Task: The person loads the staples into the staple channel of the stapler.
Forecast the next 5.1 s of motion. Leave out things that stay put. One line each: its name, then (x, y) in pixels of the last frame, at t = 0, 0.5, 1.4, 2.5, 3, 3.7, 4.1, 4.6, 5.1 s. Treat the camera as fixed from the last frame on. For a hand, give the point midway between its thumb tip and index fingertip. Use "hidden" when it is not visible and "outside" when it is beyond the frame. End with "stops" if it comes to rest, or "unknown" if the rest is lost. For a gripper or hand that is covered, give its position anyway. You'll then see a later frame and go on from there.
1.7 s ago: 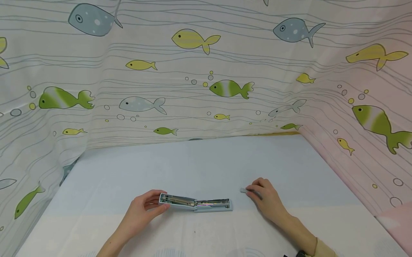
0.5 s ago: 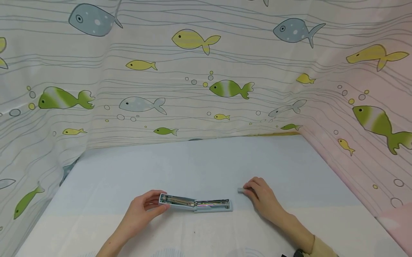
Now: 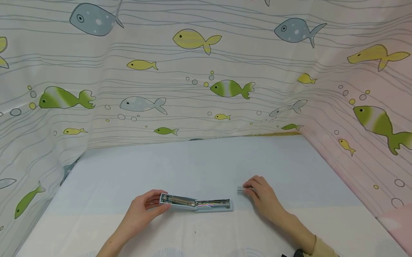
small silver strip of staples: (242, 188) (241, 187) (241, 186) (236, 188) (234, 190) (227, 194) (224, 196) (221, 199) (219, 201)
right hand: (241, 191) (241, 189) (240, 189) (236, 192) (232, 193) (226, 196) (223, 198) (220, 201) (217, 202)

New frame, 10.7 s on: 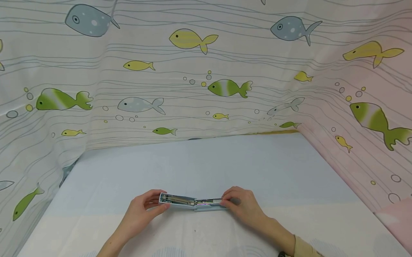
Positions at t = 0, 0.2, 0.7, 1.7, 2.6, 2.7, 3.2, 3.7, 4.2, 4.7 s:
light blue stapler: (196, 203) (196, 204) (196, 204) (197, 203) (200, 202) (200, 203) (201, 202) stops
left hand: (164, 201) (164, 200) (164, 200) (167, 197) (177, 194) (177, 194) (181, 192) (184, 191) (187, 191) (189, 191)

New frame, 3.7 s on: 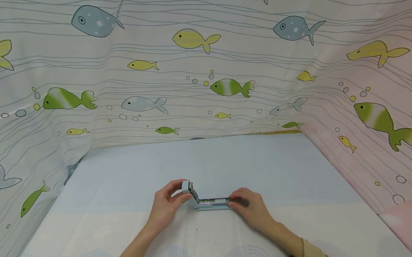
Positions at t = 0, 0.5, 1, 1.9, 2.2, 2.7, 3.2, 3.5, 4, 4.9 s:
light blue stapler: (205, 201) (206, 201) (206, 201) (208, 200) (209, 200) (210, 200) (213, 200) (214, 200) (216, 201) (218, 197)
left hand: (186, 190) (189, 190) (192, 189) (197, 190) (199, 190) (202, 190) (208, 191) (210, 192) (214, 193) (218, 195)

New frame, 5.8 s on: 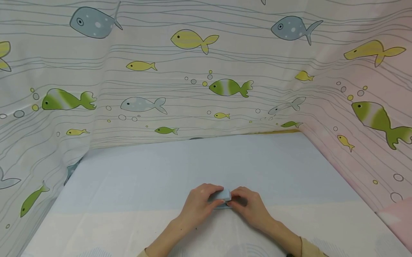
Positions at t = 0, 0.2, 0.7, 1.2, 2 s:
left hand: (220, 197) (220, 197) (219, 198) (216, 198) (204, 201)

